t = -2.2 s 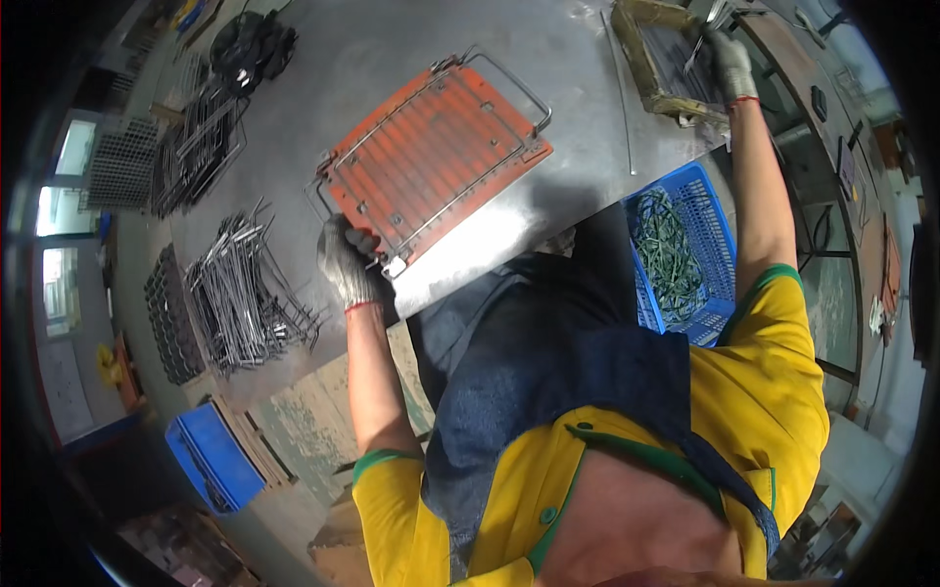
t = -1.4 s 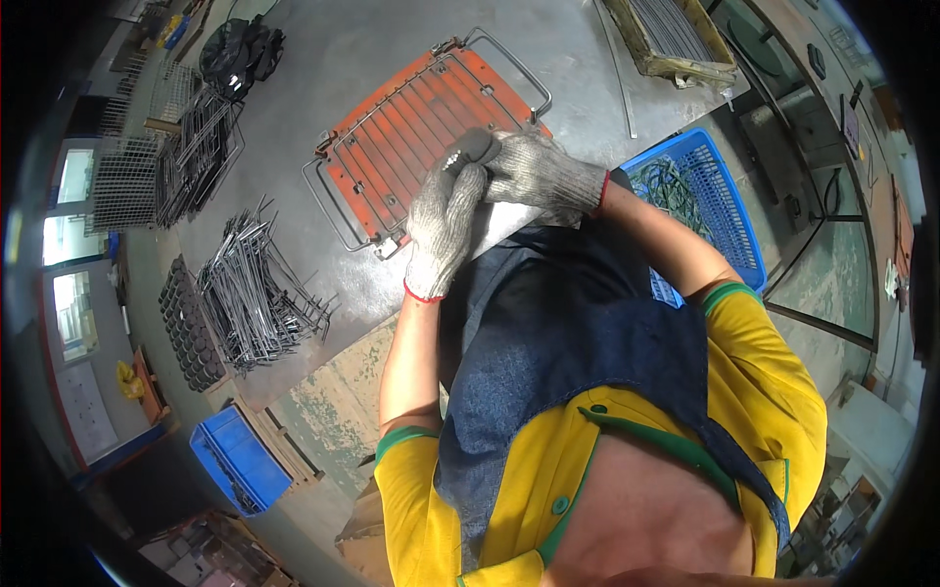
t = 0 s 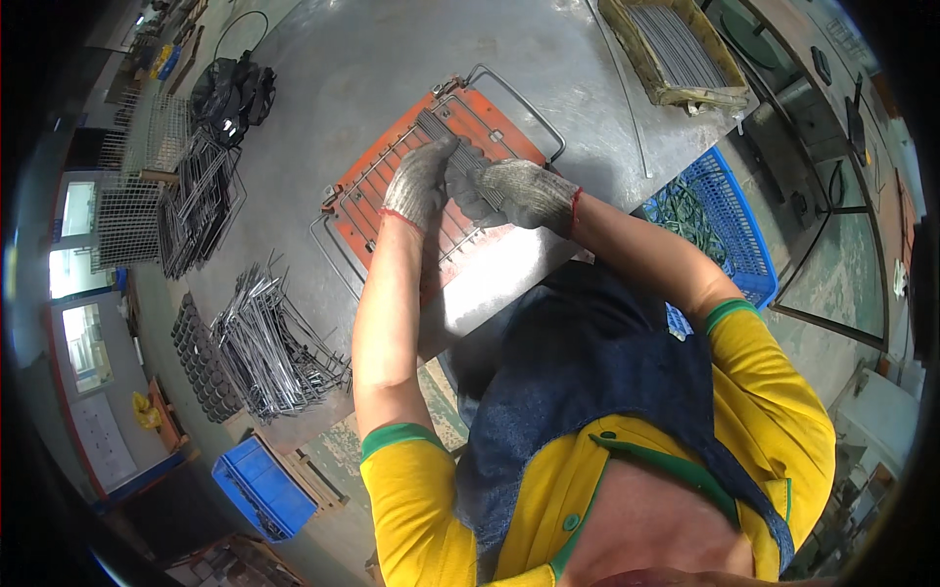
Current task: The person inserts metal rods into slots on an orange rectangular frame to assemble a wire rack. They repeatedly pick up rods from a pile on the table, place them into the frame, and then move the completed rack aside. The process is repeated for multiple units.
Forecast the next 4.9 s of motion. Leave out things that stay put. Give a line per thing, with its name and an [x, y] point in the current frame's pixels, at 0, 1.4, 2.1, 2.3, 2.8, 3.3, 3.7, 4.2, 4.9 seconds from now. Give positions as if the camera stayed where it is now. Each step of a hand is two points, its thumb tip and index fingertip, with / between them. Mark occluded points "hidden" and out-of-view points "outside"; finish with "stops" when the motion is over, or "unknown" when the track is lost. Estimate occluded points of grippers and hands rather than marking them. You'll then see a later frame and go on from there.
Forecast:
bundle of straight metal rods: [457, 151] [479, 175] [474, 174] [460, 177] [446, 190] [439, 196] [434, 199] [436, 193] [431, 188]
left hand: [445, 134]/[463, 141] [481, 151]/[459, 127] [486, 169]/[475, 131] [455, 193]/[448, 157] [456, 211]/[444, 176] [433, 218]/[416, 183] [397, 229]/[378, 203] [415, 233]/[389, 198] [345, 283]/[327, 275]
right hand: [476, 182]/[461, 186] [521, 111]/[515, 85] [527, 139]/[524, 110] [527, 123]/[530, 102] [531, 120]/[533, 103] [532, 117]/[533, 99] [531, 116]/[531, 102] [533, 115]/[535, 99] [539, 113]/[539, 100]

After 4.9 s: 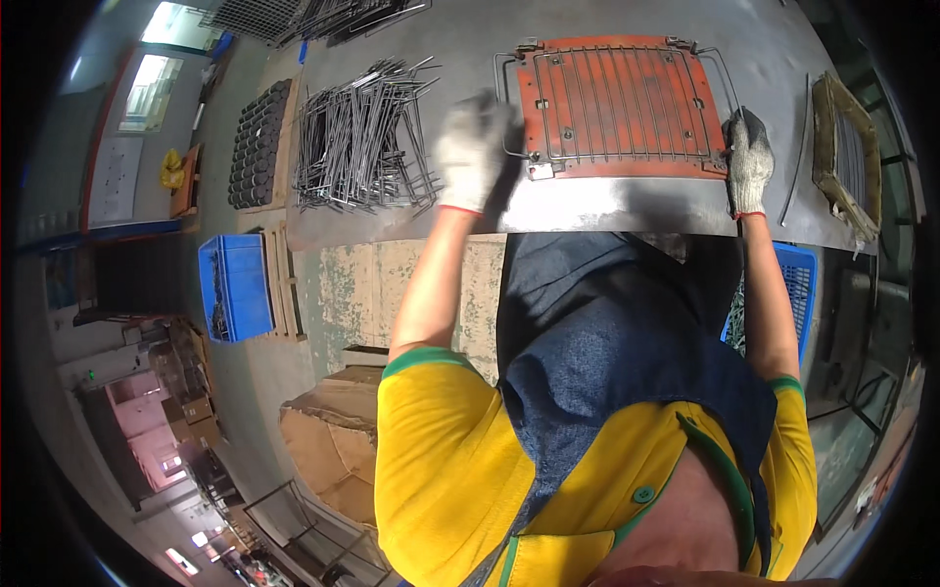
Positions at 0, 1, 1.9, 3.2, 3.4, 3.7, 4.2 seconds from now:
bent metal wire: hidden [432, 93] [666, 105] [686, 101] [685, 103] [697, 100] [697, 100]
bent metal wire: hidden [423, 98] [618, 205] [642, 134] [638, 135] [634, 109] [561, 113]
bent metal wire: hidden [459, 154] [458, 131] stops
left hand: [507, 110]/[489, 97] [436, 108]/[433, 114] [625, 152]/[630, 156] [665, 94]/[677, 76] [665, 99]/[677, 82] [625, 53]/[625, 37] [543, 66]/[545, 58]
right hand: [737, 118]/[740, 111] [736, 117]/[740, 109] [632, 139]/[629, 136] [698, 134]/[696, 134] [691, 126]/[691, 124] [667, 170]/[663, 166] [616, 173]/[591, 173]

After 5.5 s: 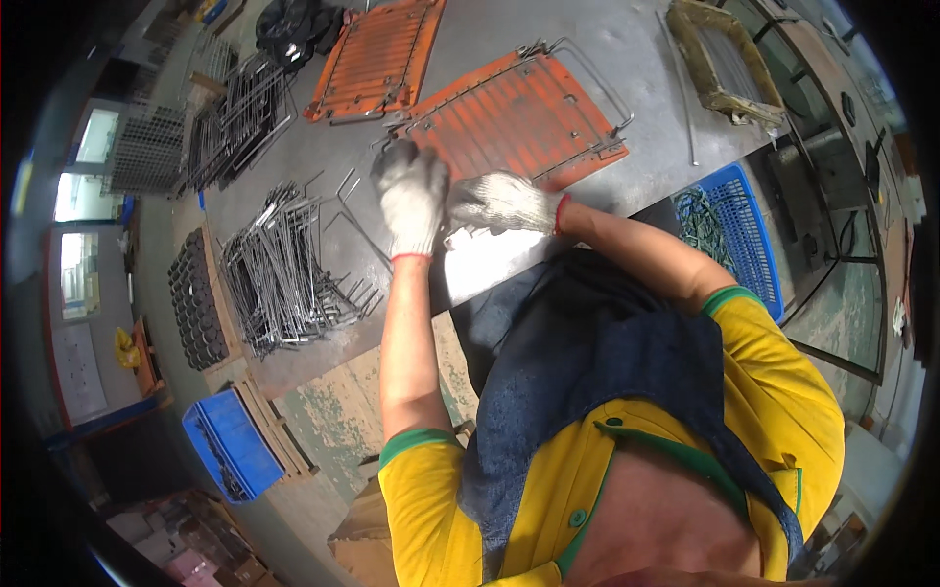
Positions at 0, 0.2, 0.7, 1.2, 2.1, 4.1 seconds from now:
orange jig with silver clamps: [507, 129] [507, 138] [538, 101] outside outside hidden
orange jig with red clamps: [376, 59] [376, 59] [376, 59] [384, 52] [495, 119] [504, 138]
bundle of straight metal rods: [507, 129] [509, 137] [538, 101] outside outside hidden
bundle of straight metal rods: hidden hidden hidden hidden [736, 64] [584, 146]
bent metal wire: [568, 100] [579, 99] [567, 44] hidden hidden hidden
bent metal wire: [436, 173] [430, 179] [511, 158] hidden hidden hidden
left hand: [436, 166]/[423, 147] [402, 172]/[382, 168] [521, 190]/[531, 196] [394, 111]/[384, 114] [434, 197]/[448, 193] [591, 155]/[589, 141]
right hand: [461, 219]/[461, 209] [514, 211]/[498, 190] [603, 186]/[601, 172] [598, 198]/[597, 179] [714, 47]/[716, 45] [582, 185]/[585, 181]

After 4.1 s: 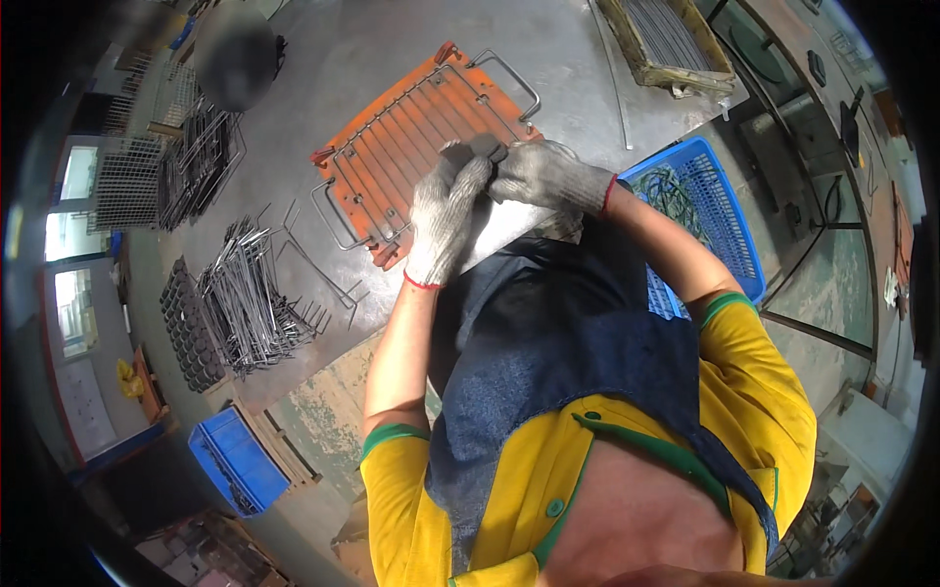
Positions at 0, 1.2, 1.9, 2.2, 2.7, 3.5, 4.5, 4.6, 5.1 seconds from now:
bundle of straight metal rods: [489, 151] [444, 116] [459, 131] [470, 134] [453, 140] [434, 148] [427, 151] stops
left hand: [486, 162]/[489, 147] [443, 104]/[461, 107] [461, 113]/[451, 91] [479, 120]/[468, 93] [465, 125]/[455, 96] [437, 160]/[423, 127] [385, 180]/[370, 148] [378, 189]/[366, 156] [394, 185]/[381, 154]
right hand: [496, 189]/[502, 184] [466, 165]/[459, 167] [477, 138]/[481, 135] [530, 98]/[524, 73] [535, 113]/[528, 84] [535, 90]/[531, 75] stops

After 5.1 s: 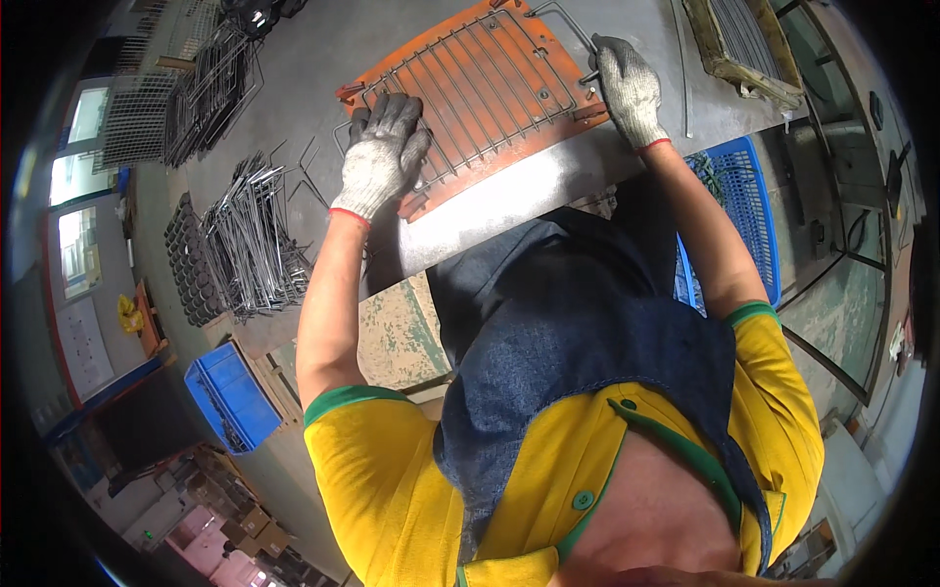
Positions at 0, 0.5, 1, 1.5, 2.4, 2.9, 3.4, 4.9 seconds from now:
bent metal wire: [314, 191] [314, 191] [314, 191] [314, 191] [318, 210] [465, 69] [537, 39] [530, 59]
bent metal wire: hidden hidden hidden hidden [282, 182] [486, 129] [464, 140] [495, 133]
left hand: [430, 131]/[418, 95] [441, 132]/[422, 91] [434, 137]/[413, 102] [374, 160]/[353, 146] [291, 180]/[302, 180] [488, 117]/[488, 122] [452, 87]/[434, 56] [512, 68]/[518, 52]
right hand: [601, 52]/[597, 38] [601, 52]/[597, 37] [602, 52]/[600, 38] [591, 59]/[593, 50] [607, 46]/[613, 27] [499, 165]/[501, 165] [558, 110]/[563, 105] [570, 106]/[558, 94]

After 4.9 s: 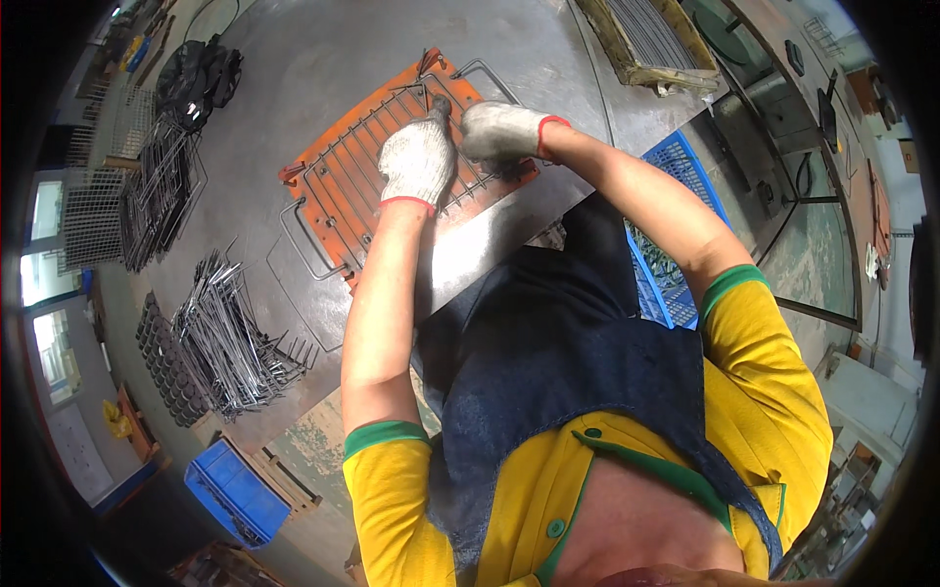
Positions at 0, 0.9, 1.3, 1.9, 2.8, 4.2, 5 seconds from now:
orange jig with red clamps: [399, 164] [399, 164] [399, 164] [399, 164] [399, 164] [398, 177] [357, 108]
bundle of straight metal rods: [397, 164] [397, 164] [397, 164] [397, 164] [397, 164] [398, 177] [357, 108]
bent metal wire: [452, 117] [461, 122] [461, 122] [461, 122] hidden [458, 125] [348, 40]
bent metal wire: [433, 198] [387, 199] [342, 198] [328, 218] [325, 217] [341, 230] [360, 168]
left hand: [438, 129]/[441, 111] [349, 162]/[320, 142] [355, 186]/[350, 177] [348, 207]/[337, 195] [412, 159]/[401, 137] [320, 257]/[332, 265] [391, 178]/[416, 176]
right hand: [498, 154]/[486, 145] [447, 265]/[445, 253] [389, 254]/[375, 240] [373, 279]/[376, 261] [428, 109]/[410, 91] [539, 132]/[533, 119] [548, 132]/[542, 118]

